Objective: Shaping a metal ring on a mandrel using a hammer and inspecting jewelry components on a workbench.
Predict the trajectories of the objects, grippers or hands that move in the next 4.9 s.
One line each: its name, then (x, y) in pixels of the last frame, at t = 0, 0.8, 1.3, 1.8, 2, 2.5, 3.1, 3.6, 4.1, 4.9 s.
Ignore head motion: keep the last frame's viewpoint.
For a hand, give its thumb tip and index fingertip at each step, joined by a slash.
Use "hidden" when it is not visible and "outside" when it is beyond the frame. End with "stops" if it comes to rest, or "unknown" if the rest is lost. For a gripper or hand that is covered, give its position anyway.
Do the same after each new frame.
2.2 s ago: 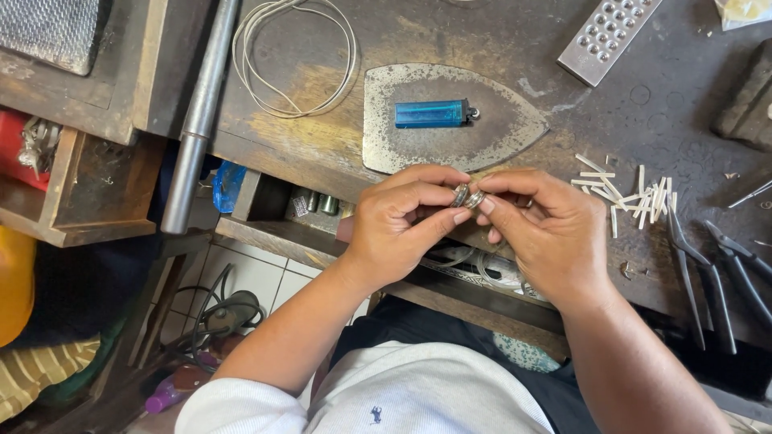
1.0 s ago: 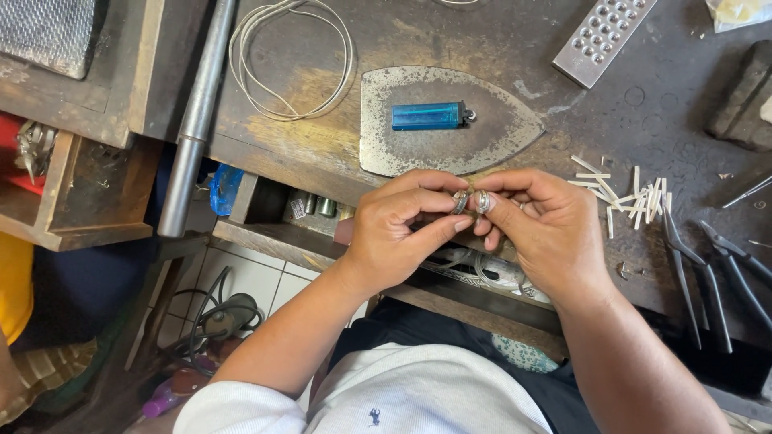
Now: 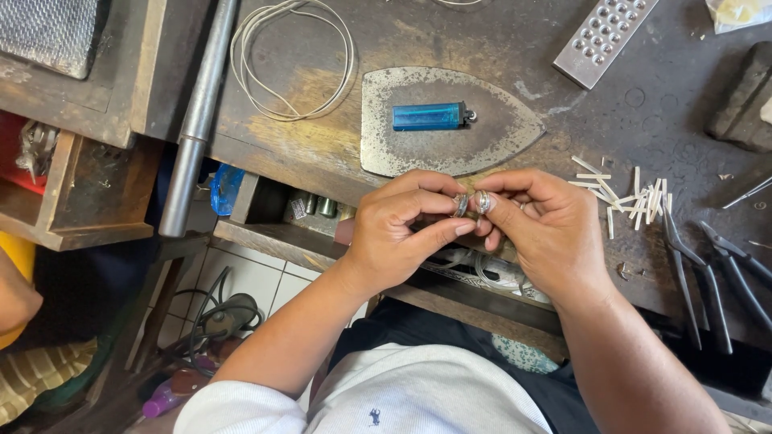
wide patterned silver ring: (481, 203) (482, 202) (482, 203) (483, 203) (483, 203) (487, 201) (486, 201) (489, 202) (499, 201) (515, 180)
right hand: (476, 199)/(473, 187) (477, 199)/(472, 187) (475, 199)/(472, 189) (476, 199)/(474, 189) (476, 201)/(474, 188) (479, 198)/(476, 185) (478, 198)/(475, 185) (481, 200)/(482, 187) (497, 192)/(490, 187) (522, 175)/(509, 161)

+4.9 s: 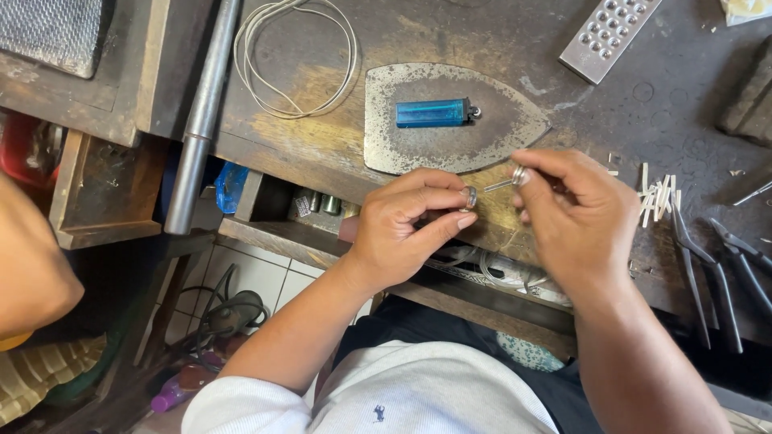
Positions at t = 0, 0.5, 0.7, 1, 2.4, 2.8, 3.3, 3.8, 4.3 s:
narrow silver ring: (470, 198) (472, 198) (469, 203) (436, 166) (473, 166) (505, 175) (466, 252) (492, 237) (501, 200)
wide patterned silver ring: (520, 176) (618, 135) (623, 137) hidden (623, 137) stops
left hand: (471, 214)/(469, 203) (466, 209)/(468, 201) (459, 210)/(465, 194) (431, 187)/(438, 161) (463, 182)/(467, 157) (489, 250)/(478, 236) (474, 275)/(457, 287) (465, 284)/(446, 293) (437, 237)/(432, 238)
right hand: (527, 171)/(513, 156) (638, 138)/(628, 117) (645, 138)/(633, 118) (619, 131)/(620, 110) (507, 181)/(506, 163) (508, 197)/(510, 160) (472, 267)/(459, 223) (490, 254)/(484, 211) (519, 205)/(490, 179)

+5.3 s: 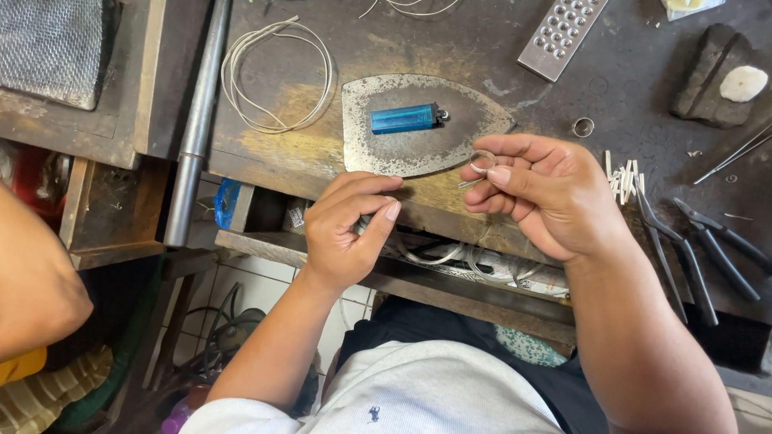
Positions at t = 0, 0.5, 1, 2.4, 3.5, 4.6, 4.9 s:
narrow silver ring: (482, 162) (490, 155) (507, 149) (498, 134) (487, 123) (504, 140) (506, 127)
left hand: (395, 200)/(398, 206) (395, 200)/(398, 206) (500, 131)/(504, 122) (487, 138)/(506, 108) (490, 130)/(505, 88) (498, 146)/(504, 127) (495, 137)/(501, 120)
right hand: (492, 171)/(478, 148) (504, 161)/(478, 147) (509, 162)/(513, 123) (502, 148)/(497, 145) (510, 143)/(502, 136) (519, 145)/(513, 135) (519, 145)/(520, 132)

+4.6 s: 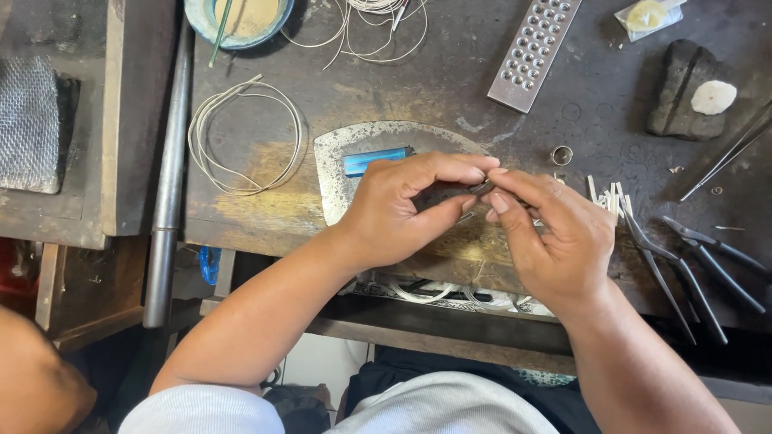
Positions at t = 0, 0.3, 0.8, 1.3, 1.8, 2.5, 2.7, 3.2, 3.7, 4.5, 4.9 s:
left hand: (476, 195)/(479, 177) (472, 187)/(475, 170) (474, 190)/(480, 168) (471, 189)/(482, 161) (470, 192)/(480, 164) (471, 191)/(479, 164) (470, 191)/(481, 164) (472, 193)/(480, 165) (472, 193)/(481, 168) stops
right hand: (497, 189)/(489, 181) (498, 190)/(496, 177) (485, 192)/(487, 191) (483, 194)/(485, 193) (483, 194)/(482, 190) (483, 194)/(482, 193) (483, 194)/(482, 193) (482, 197)/(481, 193) (479, 197)/(480, 194) (481, 197)/(479, 197) (492, 192)/(480, 191)

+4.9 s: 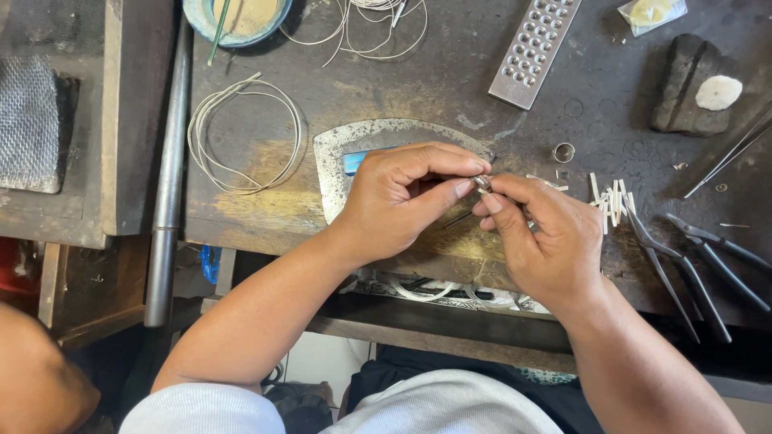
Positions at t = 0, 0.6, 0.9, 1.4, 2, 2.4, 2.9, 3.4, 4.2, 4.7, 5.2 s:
narrow silver ring: (481, 183) (469, 165) (473, 167) (487, 186) (485, 179) (488, 177) (489, 187) (489, 184) (481, 181) stops
wide patterned silver ring: (563, 152) (563, 152) (565, 150) (496, 189) (505, 181) (502, 174) (500, 190) (499, 186) (489, 185) stops
left hand: (469, 183)/(480, 168) (465, 183)/(471, 158) (466, 183)/(477, 158) (479, 204)/(482, 183) (472, 191)/(477, 175) (478, 194)/(479, 181) (479, 206)/(478, 190) (480, 199)/(480, 189) (476, 194)/(467, 178) (476, 186)/(467, 177) (469, 185)/(467, 177)
right hand: (494, 189)/(482, 188) (590, 138)/(595, 106) (567, 152)/(566, 136) (493, 198)/(502, 179) (514, 177)/(506, 169) (496, 199)/(512, 164) (491, 204)/(501, 174) (498, 201)/(507, 177) (489, 204)/(493, 172) (483, 203)/(490, 174) (482, 196)/(493, 173)

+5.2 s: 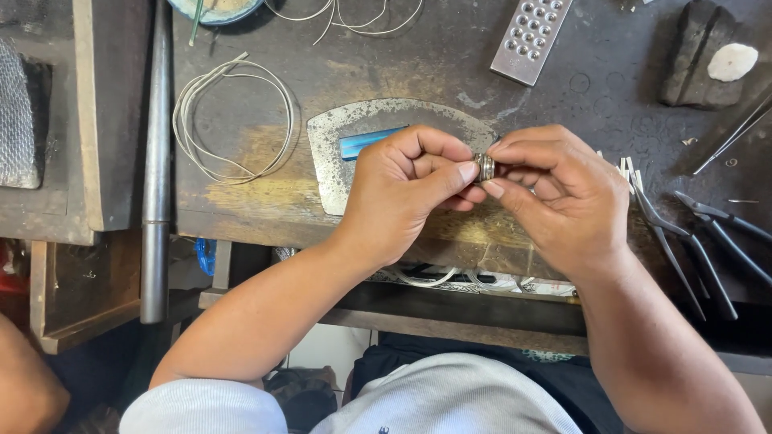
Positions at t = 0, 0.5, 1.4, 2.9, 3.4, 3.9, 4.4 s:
narrow silver ring: (479, 168) (478, 168) (466, 153) (488, 177) (486, 177) (484, 167) (485, 168)
wide patterned silver ring: (487, 168) (487, 168) (472, 153) (495, 180) (493, 180) (492, 167) (492, 168)
left hand: (471, 168)/(469, 161) (473, 171)/(468, 163) (456, 149)/(441, 139) (484, 197)/(478, 163) (480, 198)/(474, 162) (470, 177)/(471, 154) (470, 178)/(472, 155)
right hand: (484, 180)/(496, 155) (482, 180)/(494, 158) (485, 176)/(494, 141) (495, 195)/(502, 167) (491, 198)/(501, 165) (489, 190)/(495, 155) (489, 190)/(496, 156)

